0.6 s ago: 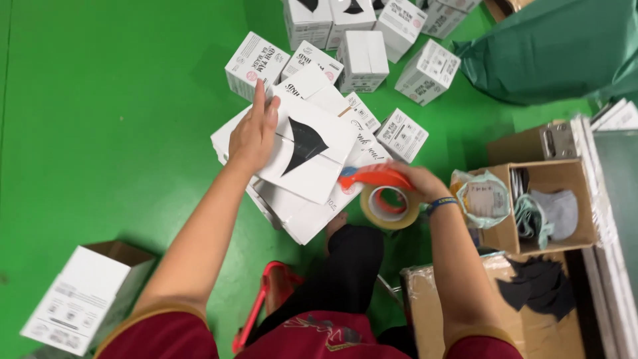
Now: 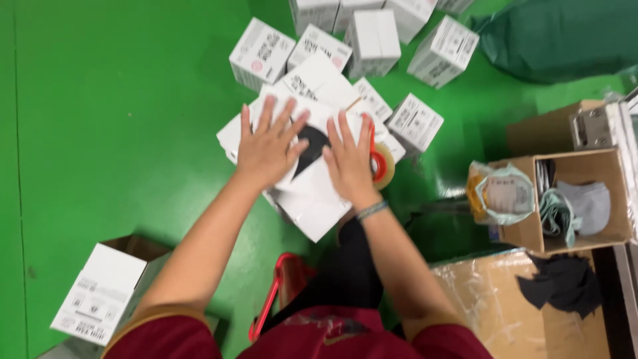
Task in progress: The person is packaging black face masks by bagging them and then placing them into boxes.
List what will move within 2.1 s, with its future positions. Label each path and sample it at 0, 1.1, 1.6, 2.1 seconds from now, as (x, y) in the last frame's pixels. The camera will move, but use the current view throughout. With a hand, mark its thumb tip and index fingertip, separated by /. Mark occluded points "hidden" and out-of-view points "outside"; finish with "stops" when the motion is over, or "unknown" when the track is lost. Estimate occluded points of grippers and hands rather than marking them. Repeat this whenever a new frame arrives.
white box with black mask picture: (299, 148) (400, 100) (383, 84) (365, 68)
open white cardboard mask box: (108, 289) (108, 289) (87, 298) (173, 208)
left hand: (299, 140)/(298, 110) (337, 143)/(316, 125) (164, 277)/(158, 260) (118, 236)/(110, 236)
right hand: (331, 150)/(343, 122) (395, 159)/(373, 154) unknown

